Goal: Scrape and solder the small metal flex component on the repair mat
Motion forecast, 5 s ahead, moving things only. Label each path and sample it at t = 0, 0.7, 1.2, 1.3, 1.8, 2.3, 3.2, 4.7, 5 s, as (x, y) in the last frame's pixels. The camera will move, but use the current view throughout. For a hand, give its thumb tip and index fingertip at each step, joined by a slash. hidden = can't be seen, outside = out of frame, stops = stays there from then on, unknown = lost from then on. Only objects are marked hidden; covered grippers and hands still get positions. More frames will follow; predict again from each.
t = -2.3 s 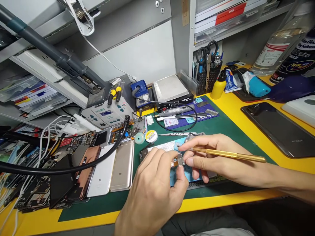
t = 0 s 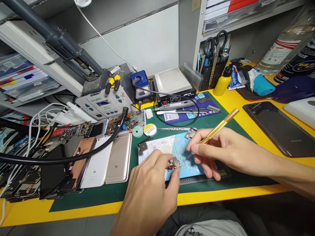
gold-handled craft knife: (216, 131) (199, 136) (193, 133) (193, 133) (192, 133) (190, 134) (189, 134) (193, 134) (198, 132)
right hand: (186, 147)/(195, 157) (179, 157)/(183, 161) (174, 159)/(180, 154) (174, 161)/(180, 155) (176, 162)/(181, 156) (175, 162)/(180, 156) (176, 162)/(181, 160) (175, 165)/(182, 161) (178, 156)/(183, 152)

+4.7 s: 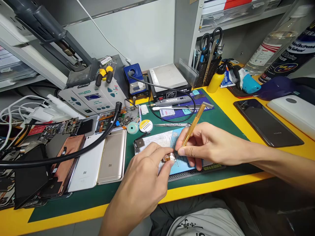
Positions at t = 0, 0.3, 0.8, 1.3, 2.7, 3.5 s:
gold-handled craft knife: (193, 127) (198, 126) (226, 136) (241, 211) (216, 191) hidden
small metal component with orange flex cable: (170, 157) (171, 158) (175, 162) (179, 162) (177, 158) (176, 158)
left hand: (168, 160)/(175, 152) (168, 160)/(174, 153) (179, 166)/(171, 164) (177, 174)/(181, 165) (172, 168)/(178, 161) (170, 169)/(177, 163)
right hand: (176, 160)/(181, 155) (179, 149)/(182, 146) (192, 147)/(190, 151) (209, 180)/(190, 169) (207, 181)/(183, 169) (205, 181)/(182, 169)

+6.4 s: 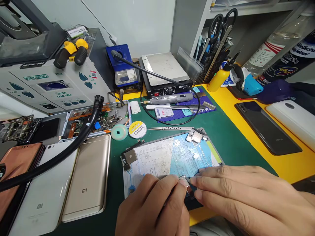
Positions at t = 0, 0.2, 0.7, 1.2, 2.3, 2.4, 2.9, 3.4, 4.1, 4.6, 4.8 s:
gold-handled craft knife: hidden hidden hidden hidden hidden hidden (268, 218) (268, 215) (268, 211) (268, 219) (268, 222)
right hand: (234, 220)/(197, 200) (229, 222)/(194, 199) (235, 214)/(196, 200) (238, 218)/(197, 198) unknown

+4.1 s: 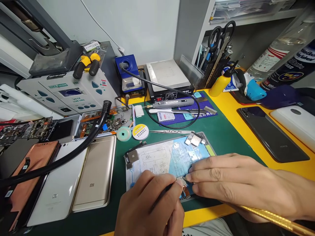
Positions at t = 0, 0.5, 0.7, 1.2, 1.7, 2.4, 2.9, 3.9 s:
gold-handled craft knife: (253, 210) (253, 217) (253, 220) (256, 228) outside (264, 184) (267, 147) (243, 128)
small metal component with orange flex cable: (182, 184) (181, 182) (181, 183) (181, 183) (182, 185) (182, 190) (169, 186) (160, 186)
left hand: (169, 191)/(185, 186) (169, 190)/(184, 186) (169, 191)/(184, 187) (168, 190)/(185, 187) (170, 192)/(186, 187) (169, 192)/(185, 189) (154, 190)/(166, 185) (144, 189)/(155, 180)
right hand: (232, 209)/(195, 192) (225, 219)/(190, 196) (228, 211)/(193, 194) (227, 222)/(188, 197) (227, 214)/(190, 195) (209, 180)/(200, 178) (210, 155)/(204, 151) (203, 145)/(196, 144)

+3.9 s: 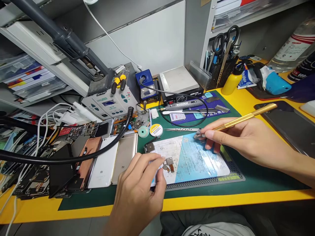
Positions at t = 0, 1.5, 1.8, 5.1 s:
gold-handled craft knife: (239, 121) (248, 122) (250, 121) (225, 157)
left hand: (159, 170)/(166, 163) (195, 183)/(192, 162) (177, 173)/(184, 160) unknown
right hand: (203, 135)/(202, 137) (210, 136)/(206, 138) (210, 134)/(206, 137) (184, 156)/(178, 150)

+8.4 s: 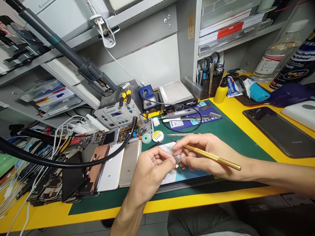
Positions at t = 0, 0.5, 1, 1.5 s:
gold-handled craft knife: (209, 155) (205, 141) stops
small metal component with orange flex cable: (178, 160) (179, 159) (178, 151) (180, 149)
tiny square metal piece: hidden hidden (180, 168) (187, 166)
left hand: (178, 159)/(173, 162) (171, 156)/(171, 158) (180, 174)/(181, 166) (174, 168)/(176, 174)
right hand: (181, 161)/(175, 154) (182, 158)/(174, 147) (182, 150)/(177, 141) (183, 150)/(177, 140)

